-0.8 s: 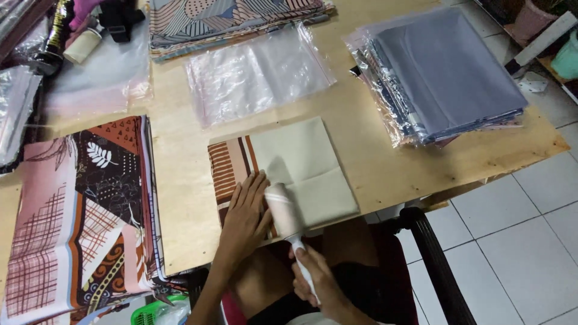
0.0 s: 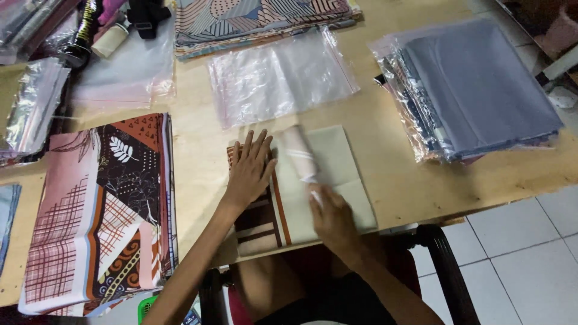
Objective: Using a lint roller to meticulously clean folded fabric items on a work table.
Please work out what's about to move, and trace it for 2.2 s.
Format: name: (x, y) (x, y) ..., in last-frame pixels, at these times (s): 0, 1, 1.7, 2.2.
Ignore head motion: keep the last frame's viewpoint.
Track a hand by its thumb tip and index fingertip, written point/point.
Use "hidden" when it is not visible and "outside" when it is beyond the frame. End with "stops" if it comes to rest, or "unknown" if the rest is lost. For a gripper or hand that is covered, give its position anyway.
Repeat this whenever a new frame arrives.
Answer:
white lint roller: (304, 165) (300, 159) (335, 165) (306, 216)
right hand: (312, 199)/(312, 192) (314, 191)/(302, 187) (339, 203)/(331, 196) (321, 251)/(314, 245)

